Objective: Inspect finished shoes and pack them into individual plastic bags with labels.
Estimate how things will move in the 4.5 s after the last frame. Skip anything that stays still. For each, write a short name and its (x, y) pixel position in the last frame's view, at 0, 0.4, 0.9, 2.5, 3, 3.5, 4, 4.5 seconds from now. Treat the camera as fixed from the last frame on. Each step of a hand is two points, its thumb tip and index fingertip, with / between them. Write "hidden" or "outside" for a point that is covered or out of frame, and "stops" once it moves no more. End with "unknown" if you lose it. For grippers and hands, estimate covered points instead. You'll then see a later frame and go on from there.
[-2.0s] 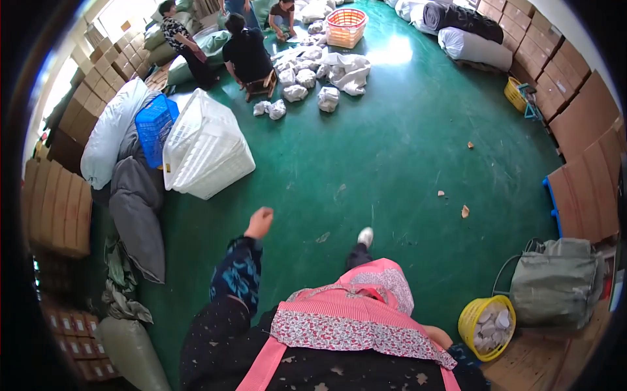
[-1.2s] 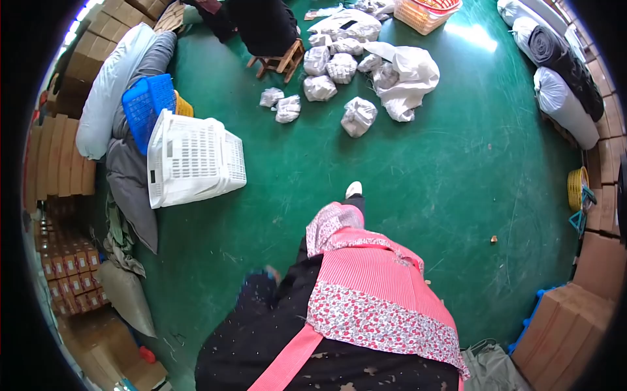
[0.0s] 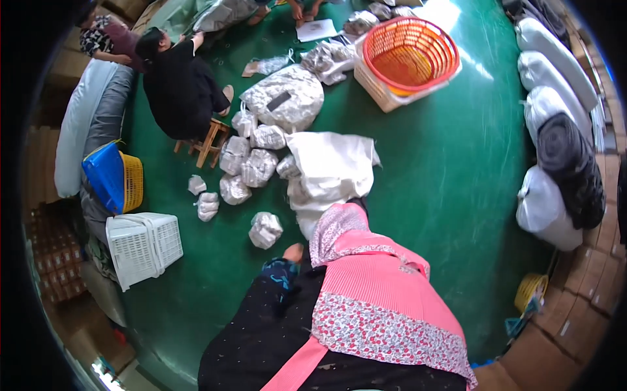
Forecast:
left hand: (302, 252)/(302, 252) (324, 196)/(323, 192) unknown
right hand: (409, 292)/(407, 286) (438, 193)/(436, 194) (430, 73)/(431, 80) (335, 10)/(335, 15) (348, 37)/(350, 40) outside/(317, 10) (313, 1)/(313, 6) outside/(320, 1)

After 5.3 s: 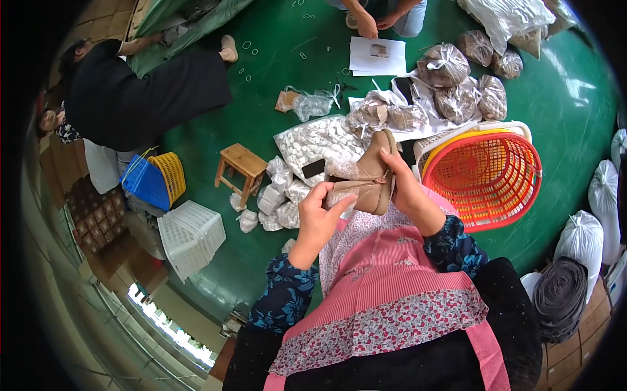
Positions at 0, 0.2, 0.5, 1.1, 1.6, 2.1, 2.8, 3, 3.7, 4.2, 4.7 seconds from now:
tan boot with fur cuff: (362, 179) (365, 183) (363, 181) (361, 187) (355, 194) (344, 193) (363, 192) stops
left hand: (353, 199)/(340, 191) (355, 206)/(345, 195) (348, 203)/(342, 195) (356, 219)/(356, 215) (355, 223)/(356, 207) (349, 214)/(353, 203) (347, 219)/(335, 208) (345, 215)/(336, 205) (339, 208)/(343, 204) stops
right hand: (384, 150)/(375, 143) (382, 152)/(372, 145) (380, 150)/(372, 135) (367, 167)/(367, 141) (358, 169)/(358, 152) (346, 181)/(351, 152) (377, 155)/(367, 147) (377, 155)/(368, 149) (377, 161)/(371, 152) (366, 199)/(370, 153) (363, 201)/(369, 156)

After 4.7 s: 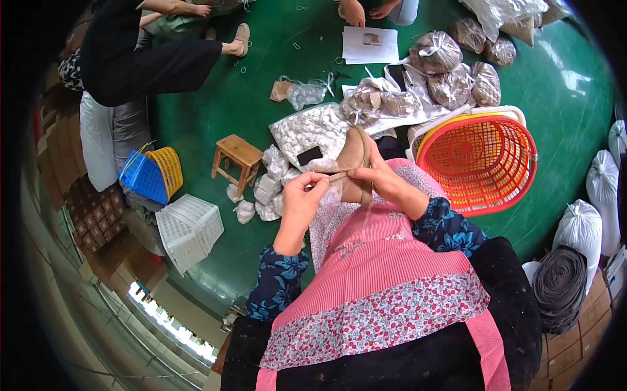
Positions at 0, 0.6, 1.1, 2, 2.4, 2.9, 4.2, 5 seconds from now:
tan boot with fur cuff: (351, 168) (345, 159) (344, 163) (375, 173) (379, 183) (380, 196) (376, 189) (381, 173)
left hand: (326, 181)/(328, 179) (322, 179)/(323, 178) (311, 171)/(321, 177) (352, 195)/(326, 161) (363, 202)/(330, 164) (369, 208)/(364, 200) (343, 210)/(347, 198) (349, 202)/(353, 184)
right hand: (352, 174)/(359, 133) (348, 168)/(361, 124) (354, 156)/(352, 121) (371, 137)/(342, 154) (394, 182)/(384, 173) (392, 184)/(387, 181) (401, 170)/(397, 171) (401, 171)/(390, 161)

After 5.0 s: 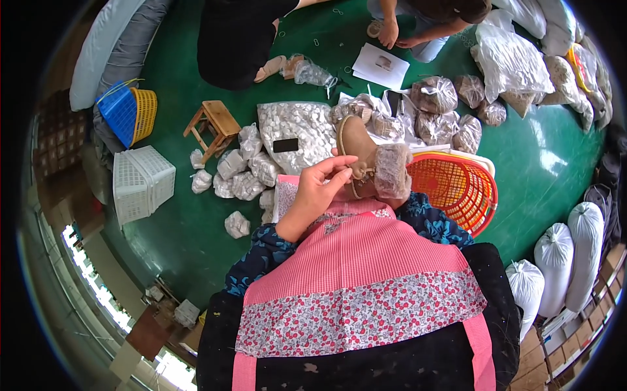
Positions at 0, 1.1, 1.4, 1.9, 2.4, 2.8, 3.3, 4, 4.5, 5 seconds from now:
tan boot with fur cuff: (372, 164) (366, 144) (353, 140) (320, 157) (318, 164) (326, 158) (324, 165) (324, 163) (321, 162) (319, 165)
left hand: (348, 173)/(355, 160) (348, 167)/(343, 138) (340, 168)/(334, 140) (305, 170)/(306, 148) (294, 165)/(289, 143) (319, 184)/(306, 167) (317, 164)/(313, 159) (317, 153)/(315, 151) (317, 159)/(315, 155) (313, 164)/(314, 157)
right hand: (383, 173)/(377, 161) (394, 139)/(378, 134) (385, 112)/(356, 111) (341, 140)/(330, 122) (344, 147)/(335, 133) (353, 141)/(344, 132) (346, 146)/(326, 159) (339, 152)/(323, 165) (337, 154)/(328, 159) (335, 157)/(327, 162)

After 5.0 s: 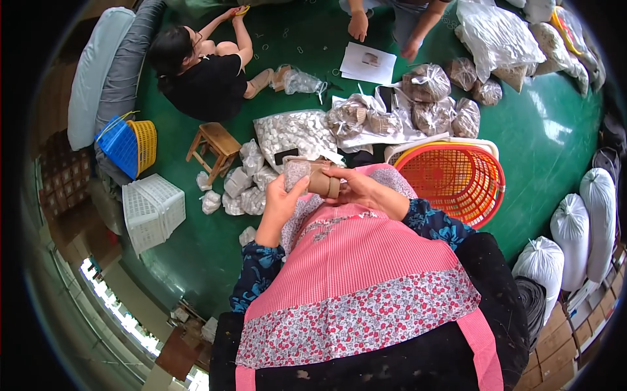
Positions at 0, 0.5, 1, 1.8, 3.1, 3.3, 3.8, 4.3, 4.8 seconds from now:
tan boot with fur cuff: (312, 179) (314, 178) (317, 171) (353, 149) (301, 164) (307, 163) (313, 166) (334, 183) (347, 200)
left hand: (305, 179)/(306, 172) (305, 182)/(308, 177) (303, 181)/(310, 174) (301, 212)/(300, 207) (291, 163)/(272, 147) (289, 161)/(280, 148) (289, 164)/(285, 152) (316, 200)/(307, 194) (342, 216)/(333, 208)
right hand: (326, 169)/(321, 174) (323, 174)/(321, 170) (325, 187)/(331, 153) (361, 147)/(372, 138) (330, 183)/(319, 159) (334, 182)/(324, 157) (335, 186)/(329, 160) (335, 207)/(344, 181) (356, 204)/(361, 193)

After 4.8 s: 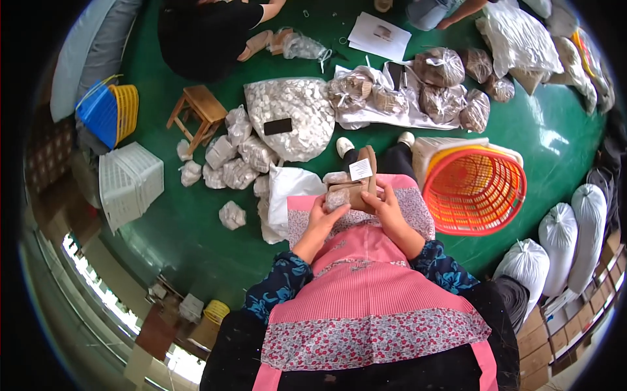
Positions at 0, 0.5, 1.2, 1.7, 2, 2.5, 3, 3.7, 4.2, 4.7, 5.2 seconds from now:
tan boot with fur cuff: (355, 186) (389, 175) (389, 151) (391, 157) (392, 157) (373, 152) (368, 145) (369, 148) (368, 150) (373, 146) (371, 153)
left hand: (347, 206)/(335, 194) (377, 194)/(370, 182) (349, 106)/(350, 91) (344, 92)/(343, 86) (351, 98)/(346, 87) (353, 119)/(358, 105) (360, 111)/(360, 101) (370, 115)/(370, 105) (363, 113)/(362, 107) (383, 112)/(391, 98) (384, 131)/(393, 116)
right hand: (366, 193)/(371, 179) (397, 179)/(402, 176) (400, 157)/(396, 145) (404, 165)/(400, 152) (403, 163)/(398, 154) (385, 152)/(375, 151) (378, 142)/(371, 145) (379, 144)/(371, 147) (378, 147)/(370, 151) (382, 144)/(373, 148) (380, 150)/(373, 156)

